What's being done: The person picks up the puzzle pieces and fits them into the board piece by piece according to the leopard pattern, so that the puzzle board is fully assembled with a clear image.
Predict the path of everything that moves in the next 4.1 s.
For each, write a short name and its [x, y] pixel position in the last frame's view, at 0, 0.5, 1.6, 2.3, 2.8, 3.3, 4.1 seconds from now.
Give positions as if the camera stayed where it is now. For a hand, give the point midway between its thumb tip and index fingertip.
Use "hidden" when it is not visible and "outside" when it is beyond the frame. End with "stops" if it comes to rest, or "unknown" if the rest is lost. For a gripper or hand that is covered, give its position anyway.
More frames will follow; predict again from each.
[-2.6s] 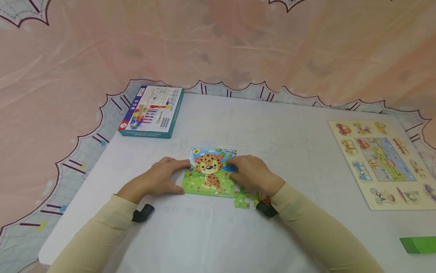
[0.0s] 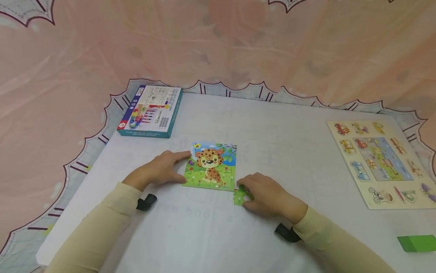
green grass puzzle piece: [243, 196] [243, 192] [236, 181] [219, 177] [212, 176] [207, 175] [201, 175]
right hand: [237, 193] [239, 191] [235, 181] [216, 176] [211, 176] [207, 175] [200, 173]

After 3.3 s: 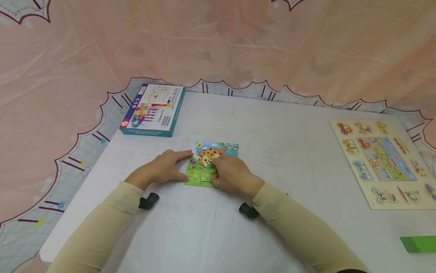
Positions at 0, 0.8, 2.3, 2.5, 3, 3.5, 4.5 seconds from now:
green grass puzzle piece: [209, 174] [203, 173] [197, 174] stops
right hand: [209, 174] [202, 172] [196, 173] stops

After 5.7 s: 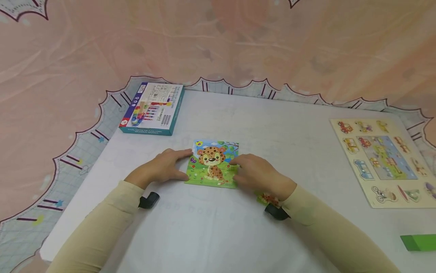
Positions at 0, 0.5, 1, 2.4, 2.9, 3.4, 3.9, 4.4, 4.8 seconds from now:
leopard body puzzle piece: [266, 199] [266, 199] [266, 197] [262, 180] [263, 178] [262, 176] [259, 175] [247, 174] [233, 173]
right hand: [227, 170] [243, 179] [255, 188] [258, 184] [262, 178] [262, 176] [259, 175] [246, 174] [233, 173]

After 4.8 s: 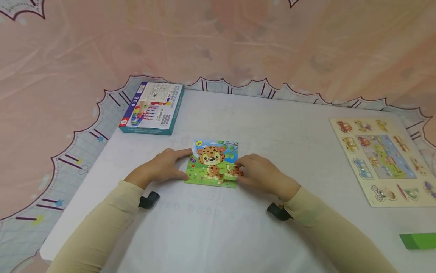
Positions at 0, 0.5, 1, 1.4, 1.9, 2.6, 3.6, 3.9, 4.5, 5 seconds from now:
leopard body puzzle piece: [233, 173] [224, 175] [219, 174] [218, 173] [215, 172] [213, 173] stops
right hand: [233, 173] [222, 174] [218, 175] [216, 174] [213, 173] [211, 173] [209, 176] [210, 175] [221, 173] [241, 177]

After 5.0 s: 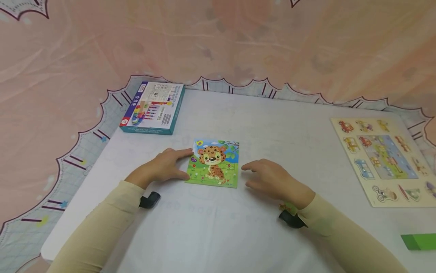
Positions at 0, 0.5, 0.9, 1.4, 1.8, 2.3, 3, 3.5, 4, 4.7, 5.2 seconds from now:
leopard tail puzzle piece: [287, 206] [287, 206] [287, 206] [292, 207] [294, 213] [294, 215] [292, 211] [289, 206] [283, 206] [274, 209] [267, 208]
right hand: [241, 176] [256, 185] [266, 191] [274, 196] [283, 199] [286, 203] [283, 201] [281, 197] [276, 195] [267, 195] [261, 193]

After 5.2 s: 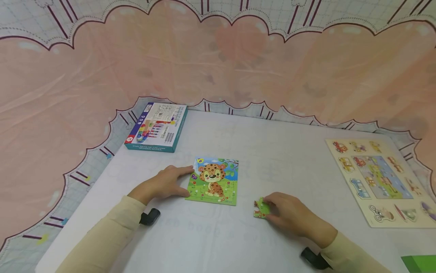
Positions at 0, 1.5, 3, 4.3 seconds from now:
leopard tail puzzle piece: [262, 209] [240, 197] [230, 193] [229, 193]
right hand: [260, 209] [238, 196] [226, 193] [225, 194]

